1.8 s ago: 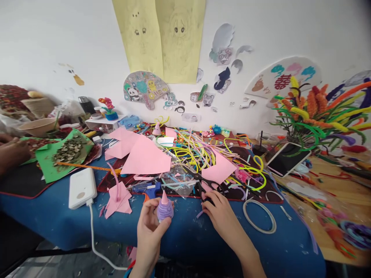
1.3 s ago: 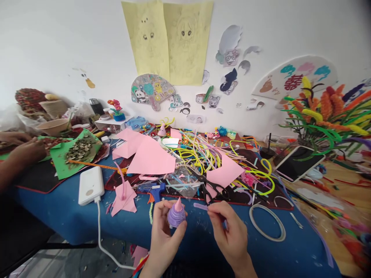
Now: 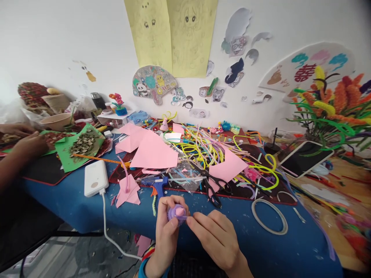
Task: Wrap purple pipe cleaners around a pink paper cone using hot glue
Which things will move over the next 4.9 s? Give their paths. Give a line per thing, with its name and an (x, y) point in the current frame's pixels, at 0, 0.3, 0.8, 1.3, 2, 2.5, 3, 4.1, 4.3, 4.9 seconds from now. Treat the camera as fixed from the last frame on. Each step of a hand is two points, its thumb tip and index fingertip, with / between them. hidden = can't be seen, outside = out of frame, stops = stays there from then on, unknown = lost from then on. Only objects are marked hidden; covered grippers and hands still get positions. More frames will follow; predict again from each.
pink paper cone wrapped in purple pipe cleaner: (178, 213) (176, 217) (180, 226) (184, 234) (184, 235) (186, 214) (185, 218) (188, 227) (187, 231) (186, 237)
short purple pipe cleaner: (184, 219) (182, 222) (188, 230) (194, 234) (194, 233) (195, 220) (194, 222) (195, 228) (195, 226) (193, 231)
left hand: (174, 215)/(174, 212) (173, 215)/(173, 215) (175, 225)/(179, 221) (179, 244)/(183, 228) (176, 243)/(184, 220) (179, 220)/(182, 211) (181, 221)/(186, 215) (179, 217)/(188, 222) (181, 220)/(189, 227) (181, 224)/(188, 229)
right hand: (199, 229)/(187, 220) (198, 231)/(185, 223) (199, 227)/(189, 233) (195, 231)/(195, 233) (198, 227)/(195, 232) (201, 219)/(197, 224) (198, 221)/(196, 225) (201, 223)/(198, 225) (198, 224)/(197, 226) (196, 233)/(193, 233)

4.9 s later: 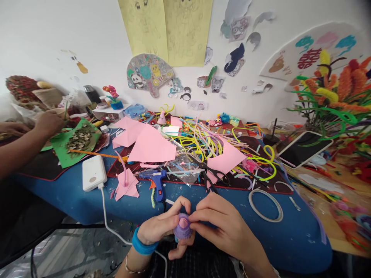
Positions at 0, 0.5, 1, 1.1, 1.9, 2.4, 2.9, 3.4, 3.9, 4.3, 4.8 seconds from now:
pink paper cone wrapped in purple pipe cleaner: (183, 227) (183, 210) (185, 216) (185, 217) (188, 213) (185, 214) (186, 218) (192, 228) (192, 228) (193, 234) (194, 234)
short purple pipe cleaner: (189, 222) (192, 214) (200, 215) (201, 216) (198, 217) (195, 217) (201, 222) (201, 228) stops
left hand: (178, 215)/(185, 220) (177, 201)/(186, 205) (179, 196)/(187, 213) (178, 198)/(188, 214) (188, 219)/(192, 210) (185, 214)/(189, 211) (180, 226)/(188, 213) (189, 235)/(198, 225) (192, 245)/(198, 225) (197, 251)/(198, 233) (197, 246)/(197, 231)
right hand: (192, 223)/(189, 223) (193, 212)/(190, 216) (192, 212)/(193, 220) (192, 214)/(193, 221) (198, 216)/(193, 217) (201, 217)/(197, 219) (200, 217)/(197, 222) (205, 224)/(200, 230) (204, 223)/(204, 229) (203, 227)/(203, 233) (204, 232)/(198, 233)

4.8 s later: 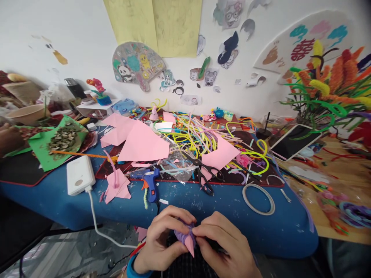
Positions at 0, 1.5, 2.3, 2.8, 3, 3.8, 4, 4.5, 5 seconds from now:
pink paper cone wrapped in purple pipe cleaner: (187, 238) (192, 266) (161, 218) (185, 230) (185, 229) (186, 217) (175, 201) (172, 199) (172, 206)
short purple pipe cleaner: (192, 230) (203, 271) (184, 220) (192, 223) (191, 223) (193, 210) (190, 220) (179, 226) (181, 233)
black scissors: (203, 170) (203, 170) (203, 170) (203, 170) (203, 170) (203, 170) (203, 170) (202, 171) (210, 171)
left hand: (190, 251)/(190, 235) outside/(193, 270) (161, 221)/(154, 202) (189, 242)/(180, 224) (187, 241)/(184, 229) (186, 225)/(186, 211) (172, 197)/(177, 192) (174, 195)/(175, 190) (170, 206)/(176, 199)
right hand: (197, 236)/(191, 238) (179, 225)/(167, 229) unknown

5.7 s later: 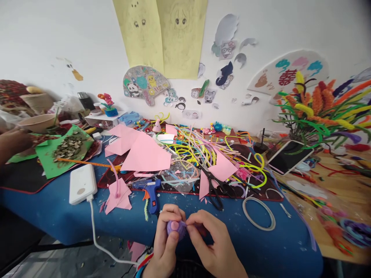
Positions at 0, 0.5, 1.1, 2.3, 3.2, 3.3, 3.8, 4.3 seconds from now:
pink paper cone wrapped in purple pipe cleaner: (176, 229) (177, 237) (172, 213) (164, 199) (174, 202) (174, 201) (175, 200) (177, 202)
short purple pipe cleaner: (190, 225) (196, 232) (189, 208) (183, 188) (191, 190) (192, 192) (194, 194) (196, 195)
black scissors: (211, 182) (211, 182) (213, 181) (190, 215) stops
left hand: (171, 229)/(179, 223) (176, 245)/(182, 235) (169, 215)/(170, 209) (164, 201)/(160, 197) (172, 203)/(171, 201) (173, 203)/(171, 201) (173, 203)/(171, 200) (177, 205)/(176, 202)
right hand: (190, 223)/(186, 230) (186, 235)/(184, 241) (220, 196)/(222, 191) (199, 248)/(196, 234) (195, 238)/(197, 237) (195, 239)/(197, 238) (195, 237)/(196, 240) (193, 243)/(194, 238)

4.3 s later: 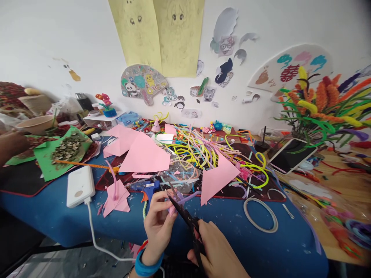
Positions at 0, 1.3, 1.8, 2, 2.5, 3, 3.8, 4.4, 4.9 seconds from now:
pink paper cone wrapped in purple pipe cleaner: (175, 205) (180, 209) (185, 216) (187, 217) (191, 227) (191, 234) (192, 243) (194, 254) (196, 267)
black scissors: (190, 221) (212, 184) stops
left hand: (175, 208)/(174, 206) (182, 214)/(177, 204) (188, 223)/(185, 217) (191, 223)/(186, 218) (189, 235)/(188, 233) (197, 253)/(190, 227) (194, 264)/(194, 239) outside/(191, 254) outside/(194, 270)
right hand: (193, 247)/(193, 242) (205, 202)/(202, 191) (213, 199)/(208, 210) (206, 219)/(199, 216) (199, 234)/(194, 232) (197, 240)/(193, 232) (199, 250)/(194, 238) (192, 261)/(186, 247) (198, 276)/outside

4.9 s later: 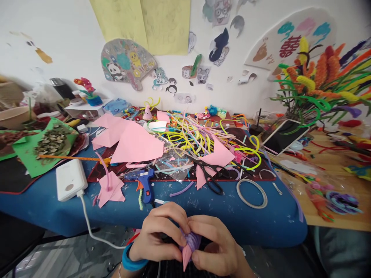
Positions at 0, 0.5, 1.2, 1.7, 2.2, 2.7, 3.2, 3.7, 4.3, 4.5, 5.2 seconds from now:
pink paper cone wrapped in purple pipe cleaner: (190, 246) (191, 250) (190, 219) (192, 208) (191, 215) (190, 223) (192, 234) (193, 252) (195, 259) (196, 263) (197, 253)
left hand: (184, 269)/(187, 250) (185, 271)/(186, 255) (188, 222)/(194, 209) (194, 223)/(193, 200) (196, 243)/(192, 207) (196, 255)/(192, 218) (198, 271)/(193, 228) outside/(191, 245) outside/(192, 255) outside/(193, 263) outside/(200, 248)
right hand: (191, 254)/(191, 261) (192, 255)/(193, 266) (193, 228)/(193, 211) (197, 217)/(197, 200) (197, 232)/(195, 210) (195, 243)/(192, 220) (198, 264)/(197, 227) outside/(198, 245) outside/(199, 253) (205, 276)/(200, 259) outside/(202, 251)

